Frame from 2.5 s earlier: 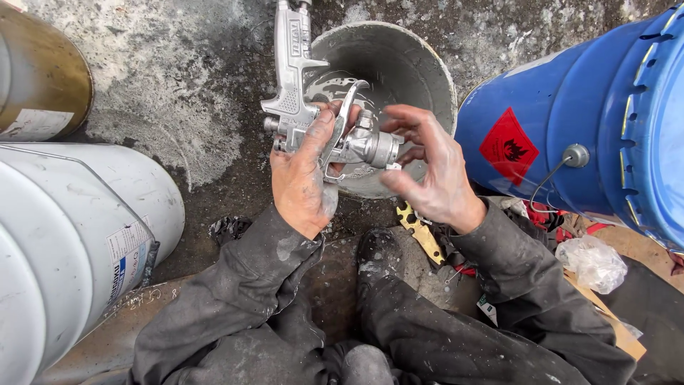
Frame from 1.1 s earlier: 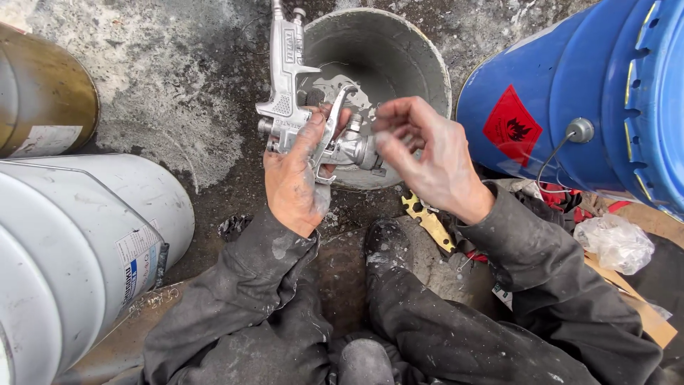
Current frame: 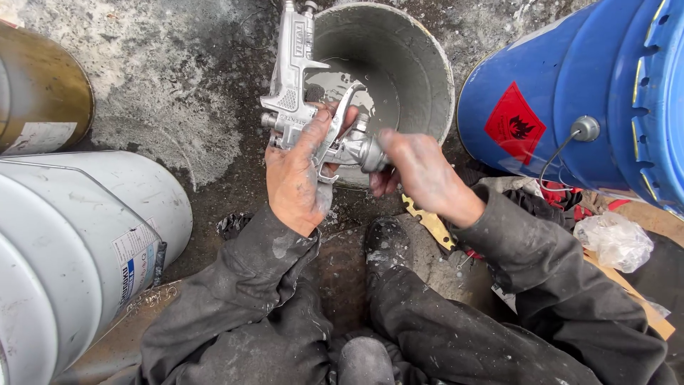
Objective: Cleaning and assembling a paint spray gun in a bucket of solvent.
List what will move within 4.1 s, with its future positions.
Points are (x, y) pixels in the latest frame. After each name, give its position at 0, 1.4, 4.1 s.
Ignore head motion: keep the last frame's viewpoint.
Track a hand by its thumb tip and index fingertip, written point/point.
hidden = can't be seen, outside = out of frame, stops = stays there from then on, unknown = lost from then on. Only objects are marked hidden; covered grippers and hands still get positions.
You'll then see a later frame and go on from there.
silver paint spray gun: (301, 120) (343, 122) hidden
left hand: (331, 110)/(322, 101) (337, 115)/(350, 104) unknown
right hand: (384, 137)/(371, 175) (384, 163)/(403, 139) (488, 259)/(489, 245)

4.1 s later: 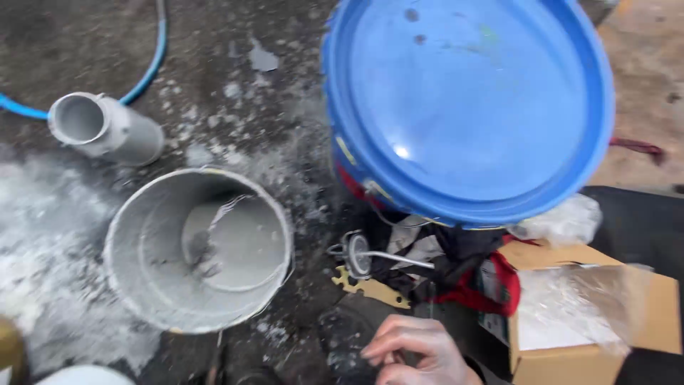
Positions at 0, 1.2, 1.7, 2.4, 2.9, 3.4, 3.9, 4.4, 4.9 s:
metal cup lid with siphon tube: (360, 256) (360, 256) (360, 256) (332, 291) outside outside outside outside outside
right hand: (381, 368)/(373, 354) outside/(453, 363) (351, 355)/(351, 342) (354, 284)/(360, 284) outside outside outside outside outside

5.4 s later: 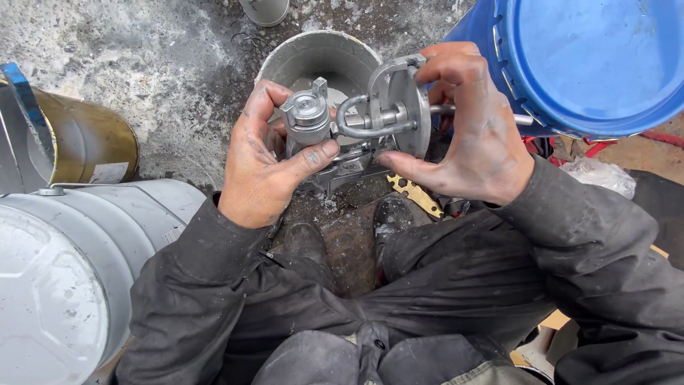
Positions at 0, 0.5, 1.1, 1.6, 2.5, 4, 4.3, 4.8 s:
silver paint spray gun: (321, 141) (338, 153) (334, 151) (320, 141) (318, 153) stops
metal cup lid with siphon tube: (406, 113) (409, 123) (403, 125) (391, 125) (377, 130) (384, 118) (375, 124) (378, 122)
left hand: (333, 152)/(304, 113) (353, 168)/(329, 129) (347, 165)/(324, 126) (343, 158)/(320, 118) (326, 118)/(312, 106) (328, 118)/(315, 103) (324, 120)/(307, 105) (323, 114)/(316, 108)
right hand: (395, 149)/(426, 71) (390, 152)/(375, 109) (390, 141)/(373, 121) (375, 139)/(360, 123) (355, 119)/(348, 117) (362, 135)/(353, 116) (358, 128)/(345, 113) (360, 121)/(355, 113)

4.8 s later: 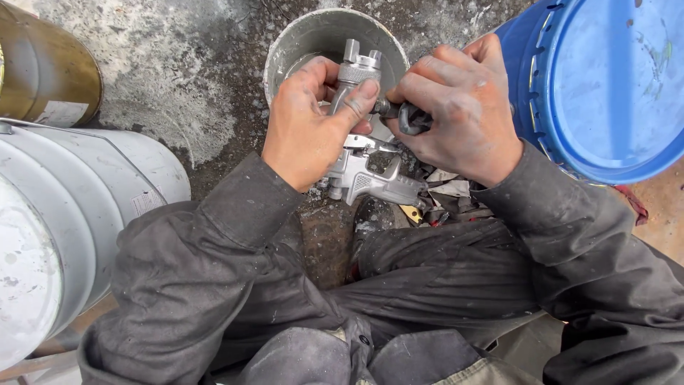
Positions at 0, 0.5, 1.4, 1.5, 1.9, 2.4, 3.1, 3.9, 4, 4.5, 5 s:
silver paint spray gun: (355, 134) (358, 137) (368, 144) (369, 148) (368, 145) (368, 149) (367, 157) (370, 154) (373, 151) (377, 160) (382, 155)
metal cup lid with siphon tube: (417, 118) (422, 119) (426, 133) (427, 140) (428, 142) (429, 143) (416, 143) (418, 145) (418, 144) (422, 150) (432, 131)
left hand: (371, 96)/(360, 88) (372, 102)/(355, 88) (385, 117)/(369, 95) (385, 121)/(373, 100) (386, 124)/(373, 105) (371, 146)/(368, 110) (387, 152)/(384, 144) (391, 163)/(367, 121) (394, 164)/(371, 122) (406, 181)/(380, 133) (406, 165)/(394, 147)
right hand: (398, 113)/(399, 102) (402, 126)/(407, 102) (402, 142)/(403, 115) (401, 143)/(406, 123) (404, 141)/(406, 127) (395, 163)/(409, 126) (400, 148)/(399, 128) (417, 142)/(406, 121) (419, 144)/(409, 121) (422, 152)/(411, 137) (411, 163)/(418, 116)

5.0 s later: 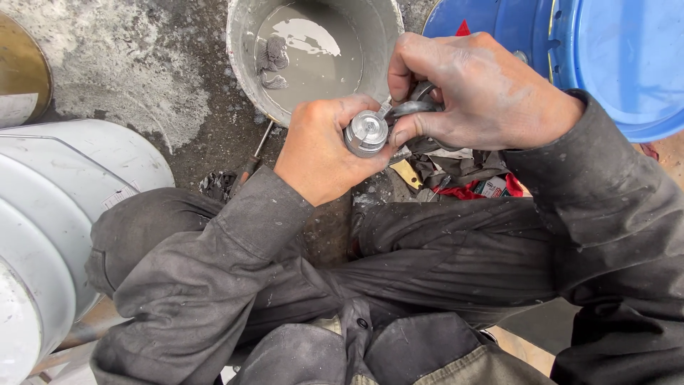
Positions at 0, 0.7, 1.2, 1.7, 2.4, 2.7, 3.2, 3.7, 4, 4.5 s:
silver paint spray gun: (366, 139) (340, 120) (303, 101) (324, 119) (325, 114) (328, 125) (320, 129) (322, 125) (320, 127) (326, 128)
metal cup lid with siphon tube: (421, 107) (430, 60) (413, 25) (439, 11) (446, 18) (445, 23) (440, 20) (439, 30) (433, 32) (430, 40)
left hand: (393, 149)/(379, 128) (363, 132)/(353, 104) (350, 112)/(322, 75) (375, 124)/(350, 53) (381, 115)/(337, 96) (384, 111)/(337, 98) (378, 113)/(320, 96) (375, 106)/(326, 95) (375, 113)/(321, 82) (374, 113)/(348, 68)
right hand: (399, 146)/(404, 90) (517, 22)/(531, 17) outside outside outside outside outside outside outside outside

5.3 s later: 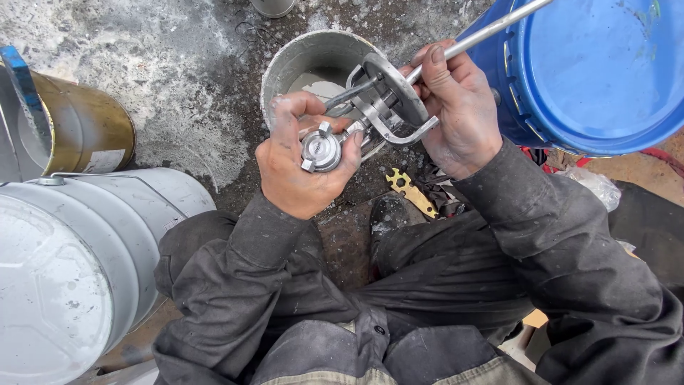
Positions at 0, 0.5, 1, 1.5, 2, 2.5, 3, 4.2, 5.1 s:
silver paint spray gun: (324, 150) (330, 151) (318, 143) (321, 165) (327, 155) (327, 135) (349, 125) (382, 107) (375, 109)
metal cup lid with siphon tube: (393, 92) (394, 91) (378, 84) (372, 137) (387, 144) (381, 156) (376, 151) (369, 149) (366, 150)
left hand: (355, 139)/(317, 107) (366, 143)/(322, 98) (329, 115)/(286, 81) (328, 114)/(296, 94) (338, 163)/(321, 95) (338, 78)/(323, 92) (359, 74)/(343, 88) (386, 81)/(360, 73) (380, 84)/(350, 82)
right hand: (437, 54)/(423, 60) (434, 54)/(419, 60) (446, 99)/(448, 126) (366, 149)/(355, 129) (365, 141)/(376, 123) (361, 146)/(379, 126) (360, 152)/(368, 109) (364, 138)/(367, 117) (359, 147)/(367, 113)

